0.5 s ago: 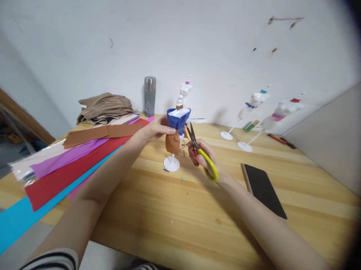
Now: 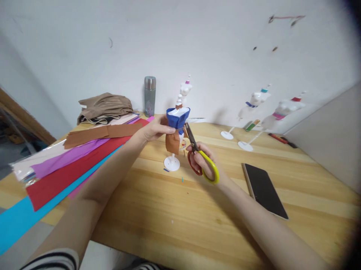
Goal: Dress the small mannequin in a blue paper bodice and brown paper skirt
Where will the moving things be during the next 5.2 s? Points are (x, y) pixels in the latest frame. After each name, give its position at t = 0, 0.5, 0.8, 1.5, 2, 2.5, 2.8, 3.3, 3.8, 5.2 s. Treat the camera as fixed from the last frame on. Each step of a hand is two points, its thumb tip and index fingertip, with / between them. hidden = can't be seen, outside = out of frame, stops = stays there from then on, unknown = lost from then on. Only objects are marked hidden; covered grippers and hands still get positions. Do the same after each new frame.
scissors with red and yellow handles: (196, 152) (198, 155) (198, 158) (198, 157) (201, 155) (205, 164) (207, 171) (183, 193) (178, 188) (178, 188)
left hand: (174, 132)/(183, 116) (175, 133)/(184, 118) (175, 133)/(183, 123) (176, 134)/(183, 124) (176, 134)/(183, 125) (176, 134)/(182, 125) (176, 134)/(183, 124) (176, 134)/(183, 124) (178, 138)/(190, 123) (181, 131)/(186, 129)
right hand: (192, 154)/(188, 152) (195, 156)/(188, 155) (194, 160)/(189, 158) (192, 157)/(190, 161) (190, 156)/(193, 160) unknown

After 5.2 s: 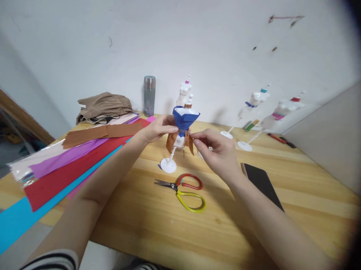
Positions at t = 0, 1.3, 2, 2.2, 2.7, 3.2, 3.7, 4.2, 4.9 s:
left hand: (180, 131)/(185, 129) (184, 129)/(182, 128) (187, 128)/(185, 127) (188, 129)/(186, 127) (187, 130)/(188, 126) (184, 131)/(185, 129) stops
right hand: (194, 140)/(191, 141) (189, 132)/(190, 133) (187, 131)/(185, 135) (191, 130)/(190, 134) (189, 136)/(187, 123) (192, 135)/(198, 134) (196, 130)/(198, 135) (190, 133)/(193, 137) (195, 135)/(195, 140)

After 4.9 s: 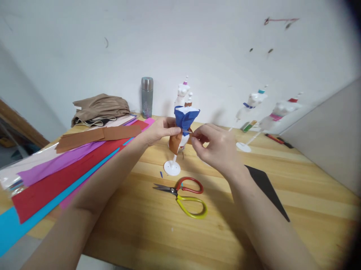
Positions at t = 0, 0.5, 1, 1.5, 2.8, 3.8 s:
left hand: (183, 131)/(185, 130) (182, 131)/(185, 131) (183, 131)/(184, 130) (183, 129)/(188, 130) (168, 130)/(178, 131) (167, 127)/(171, 130)
right hand: (194, 137)/(195, 143) (188, 144)/(192, 149) (189, 138)/(186, 135) (197, 131)/(196, 128) (182, 138)/(181, 138) (178, 141)/(178, 136)

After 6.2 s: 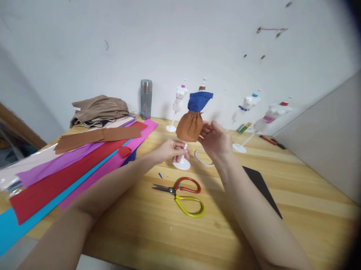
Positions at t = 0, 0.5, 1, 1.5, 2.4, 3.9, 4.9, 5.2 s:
small mannequin in blue bodice and brown skirt: (193, 120) (190, 119) (185, 118) (183, 117) (194, 120) (179, 132) stops
brown crepe paper sheet: (99, 137) (99, 137) (99, 137) (99, 137) (99, 137) (112, 107) (64, 33) (191, 93)
left hand: (191, 152)/(188, 155) (188, 150)/(182, 155) (186, 148)/(181, 153) (186, 146)/(181, 152) (175, 154)/(178, 149) (109, 106)/(109, 105) (61, 51)/(53, 59) (120, 107)/(121, 113)
right hand: (210, 119)/(202, 124) (192, 129)/(197, 131) (190, 133)/(195, 130) (188, 135)/(192, 129) (179, 143)/(182, 145) (172, 152)/(175, 153) (173, 162)/(176, 166) (174, 170)/(168, 139)

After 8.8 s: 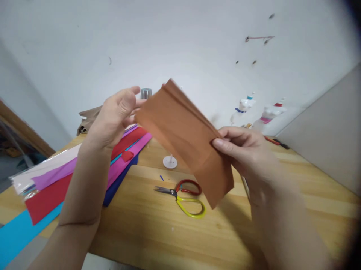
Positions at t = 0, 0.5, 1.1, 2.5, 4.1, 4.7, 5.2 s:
scissors with red and yellow handles: (177, 195) (177, 195) (177, 195) (178, 196) hidden (226, 170) (220, 169)
brown crepe paper sheet: (189, 141) (186, 146) (193, 161) (102, 90) (173, 157) (175, 164) (173, 162)
left hand: (140, 92)/(148, 94) (176, 116)/(175, 105) (193, 138)/(188, 120) (120, 105)/(105, 73) (168, 140)/(167, 134) (167, 152)/(166, 153) unknown
right hand: (209, 141)/(213, 147) (200, 144)/(200, 149) (194, 140)/(207, 154) (185, 199)/(172, 187) unknown

